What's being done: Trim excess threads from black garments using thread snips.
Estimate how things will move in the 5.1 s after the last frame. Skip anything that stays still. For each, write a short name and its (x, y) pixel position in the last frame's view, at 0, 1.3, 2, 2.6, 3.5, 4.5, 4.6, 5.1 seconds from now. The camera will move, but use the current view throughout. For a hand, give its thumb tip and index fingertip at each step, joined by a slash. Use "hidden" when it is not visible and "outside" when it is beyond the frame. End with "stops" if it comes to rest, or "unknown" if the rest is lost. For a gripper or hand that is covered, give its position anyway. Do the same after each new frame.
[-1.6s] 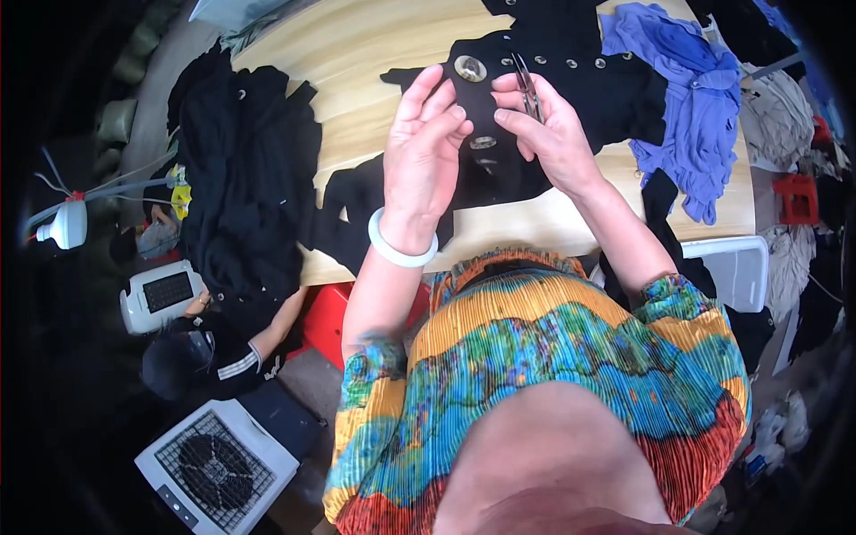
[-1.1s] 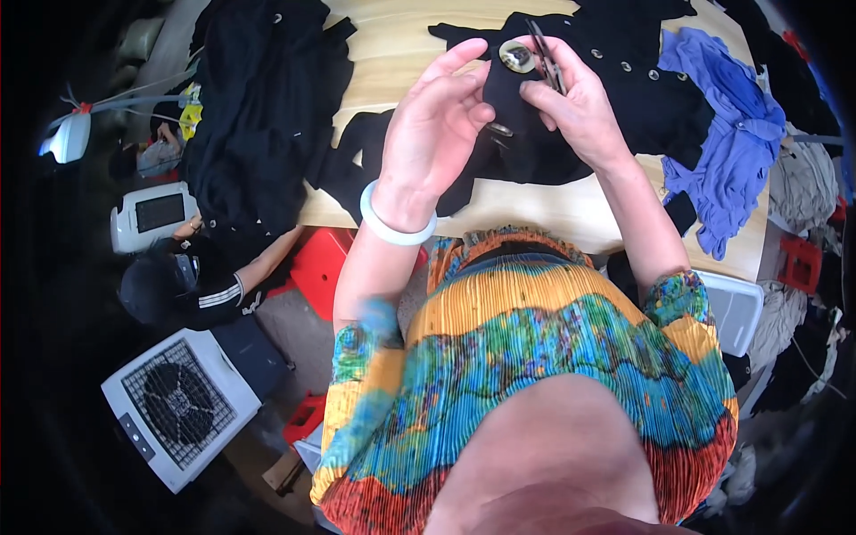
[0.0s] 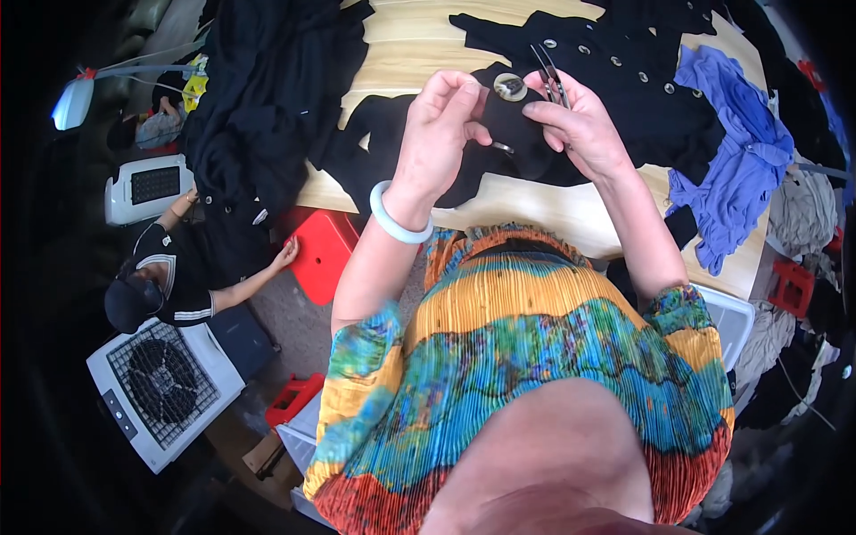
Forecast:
metal thread snips: (552, 80) (541, 137) (537, 120) (531, 132) (504, 120) (494, 112) (487, 122) (489, 187)
black garment with large buttons: (461, 140) (435, 147) (408, 149) (427, 152) (419, 124) (419, 131) (410, 138) (412, 165)
left hand: (472, 82)/(480, 85) (493, 185)/(502, 155) (491, 149)/(489, 120) (503, 180)/(503, 152) (454, 145)/(472, 134) (447, 128)/(438, 108) (439, 129)/(436, 118) (457, 193)/(459, 181)
right hand: (526, 106)/(525, 89) (516, 154)/(514, 126) (511, 141)/(514, 118) (521, 150)/(519, 138) (487, 130)/(488, 114) (474, 124)/(478, 104) (470, 133)/(472, 112) (472, 194)/(473, 174)

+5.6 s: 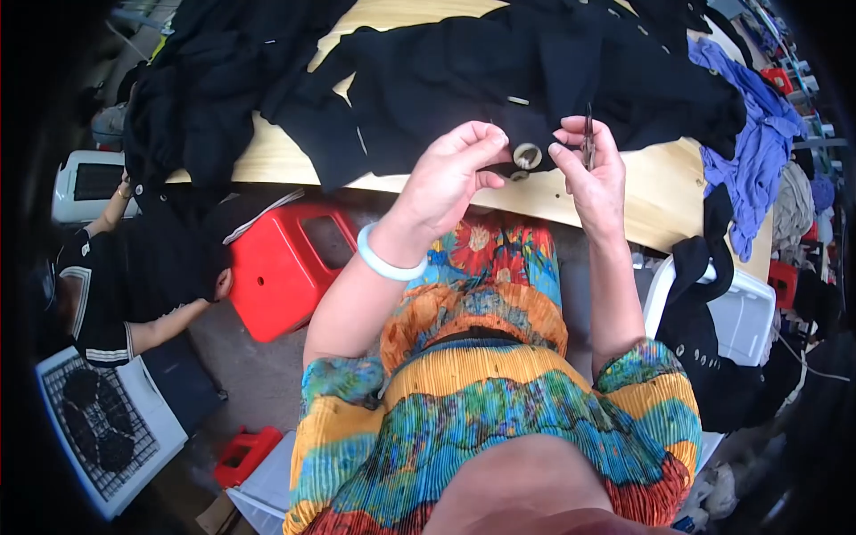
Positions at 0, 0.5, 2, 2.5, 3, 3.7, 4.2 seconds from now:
metal thread snips: (588, 140) (529, 165) (579, 114) (571, 126) (568, 131) (544, 154) (526, 154)
left hand: (497, 133)/(504, 137) (493, 129)/(501, 128) (416, 92)/(417, 91) (508, 136)/(502, 128) (492, 137)/(493, 135) (488, 125)/(492, 127) (498, 132)/(502, 131)
right hand: (554, 144)/(565, 123) (540, 175)/(517, 174) (551, 117)/(558, 113) (545, 132)/(552, 125) (541, 138)/(548, 131) (534, 161)/(552, 140) (523, 164)/(534, 149)

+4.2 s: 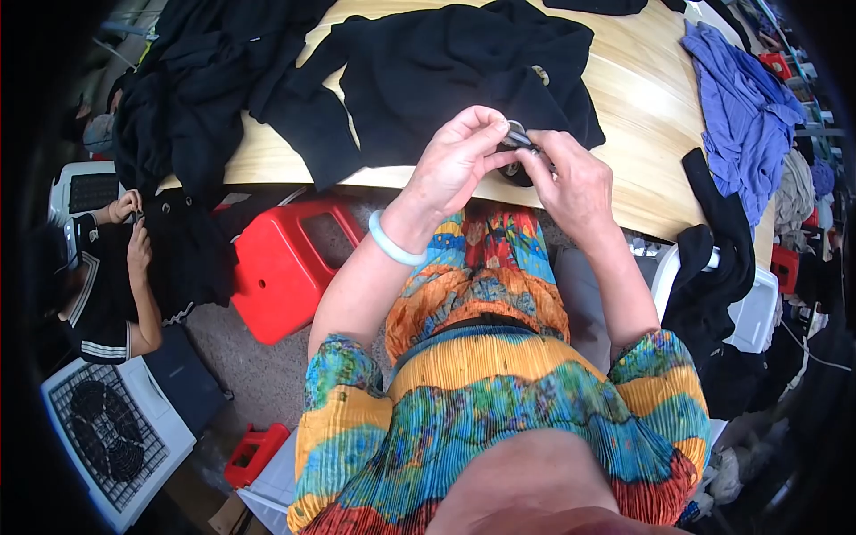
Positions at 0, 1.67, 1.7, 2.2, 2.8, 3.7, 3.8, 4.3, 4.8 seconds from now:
metal thread snips: (530, 144) (551, 112) (549, 113) (548, 121) (521, 165) (527, 158) (527, 158) (526, 157) (530, 140)
black garment with large buttons: (448, 80) (452, 106) (451, 107) (447, 108) stops
left hand: (500, 123)/(505, 121) (503, 154)/(498, 141) (506, 154)/(498, 141) (506, 142)/(501, 138) (492, 138)/(493, 145) (502, 152)/(503, 152) (504, 153)/(505, 153) (499, 150)/(500, 149) (485, 140)/(491, 143)
right hand: (527, 155)/(538, 140) (539, 132)/(527, 125) (538, 133)/(526, 126) (538, 138)/(526, 132) (539, 180)/(532, 173) (542, 161)/(532, 168) (541, 161)/(531, 168) (542, 160)/(534, 175) (545, 149)/(541, 155)

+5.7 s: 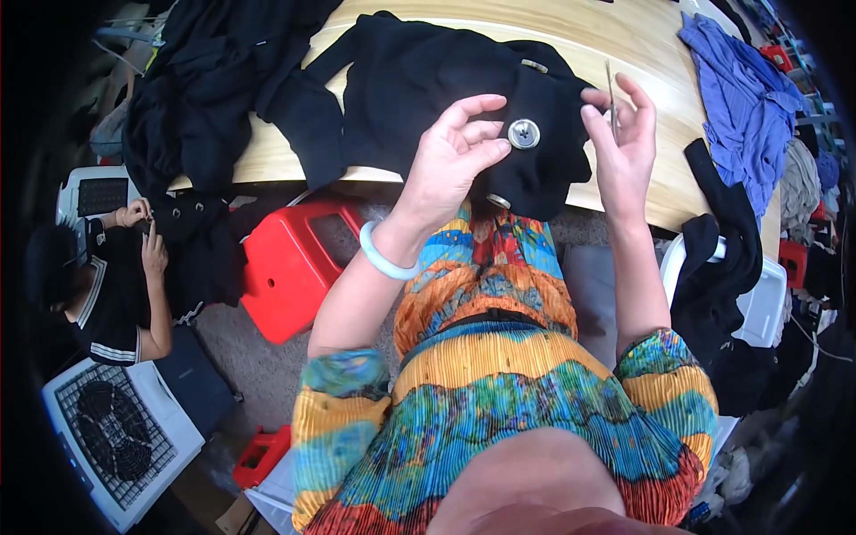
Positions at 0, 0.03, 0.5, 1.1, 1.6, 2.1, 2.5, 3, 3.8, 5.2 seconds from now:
metal thread snips: (613, 107) (608, 115) (540, 135) (527, 138) (516, 161) (531, 146) (542, 144) (543, 157) (552, 157) (572, 152)
left hand: (509, 145)/(504, 103) (508, 145)/(504, 103) (496, 144)/(496, 117) (491, 136)/(493, 126) (477, 129)/(478, 130) (481, 123)/(483, 122) (462, 121)/(472, 122) (505, 168)/(519, 133) (497, 145)/(502, 148) (501, 115)/(508, 120)
right hand: (584, 111)/(612, 82) (574, 118)/(599, 85) (518, 151)/(542, 101) (508, 154)/(529, 107) (512, 177)/(523, 151) (529, 157)/(538, 143) (522, 164)/(540, 127) (525, 180)/(537, 130) (533, 170)/(547, 134) (543, 162)/(569, 127)

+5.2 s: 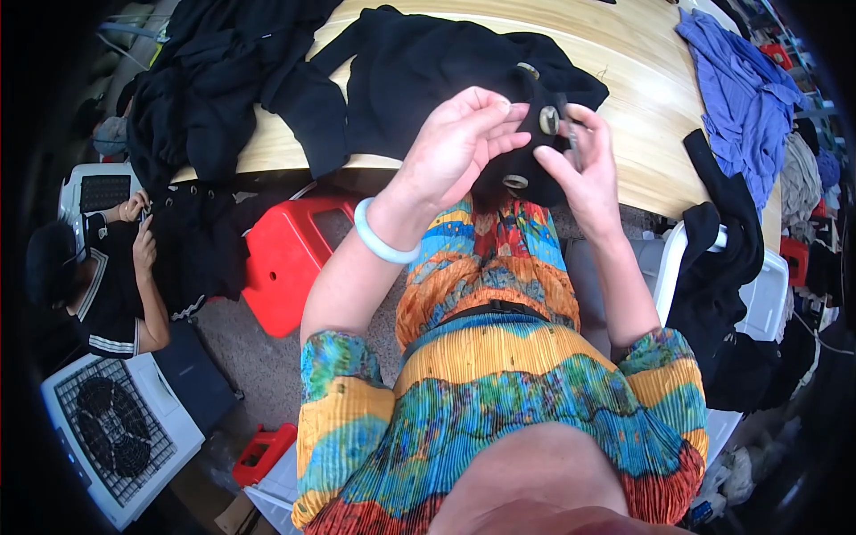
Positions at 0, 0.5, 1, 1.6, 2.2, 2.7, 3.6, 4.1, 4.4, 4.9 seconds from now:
metal thread snips: (571, 136) (604, 72) (592, 92) (558, 131) (559, 145) (570, 159) (563, 140) (561, 131) (559, 123) (566, 132)
left hand: (501, 99)/(507, 104) (540, 159)/(531, 140) (499, 136)/(492, 97) (493, 142)/(492, 107) (483, 124)/(507, 124) (511, 135)/(519, 135) (504, 132)/(517, 138) (501, 116)/(527, 128) (521, 163)/(505, 130) (515, 140)/(515, 131)
right hand: (543, 146)/(568, 112) (583, 87)/(590, 69) (572, 101)/(584, 81) (532, 142)/(546, 104) (542, 157)/(557, 123) (542, 163)/(568, 132) (542, 156)/(557, 122) (540, 154)/(551, 116) (546, 144)/(551, 117) unknown

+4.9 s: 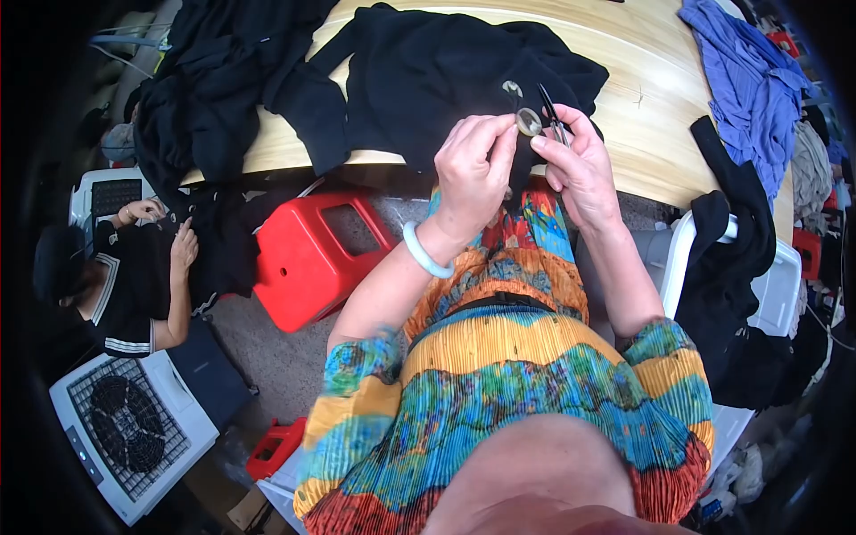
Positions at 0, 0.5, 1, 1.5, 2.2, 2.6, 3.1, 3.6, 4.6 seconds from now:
metal thread snips: (563, 120) (570, 129) (552, 164) (550, 157) (594, 78) (603, 101) (597, 117) (575, 96) (580, 117)
left hand: (511, 130)/(511, 120) (508, 120)/(513, 125) (524, 121)/(528, 126) (518, 130)/(520, 133) (481, 129)/(478, 102) (491, 131)/(499, 108) (511, 138)/(514, 104) (517, 138)/(521, 104) (509, 136)/(513, 139)

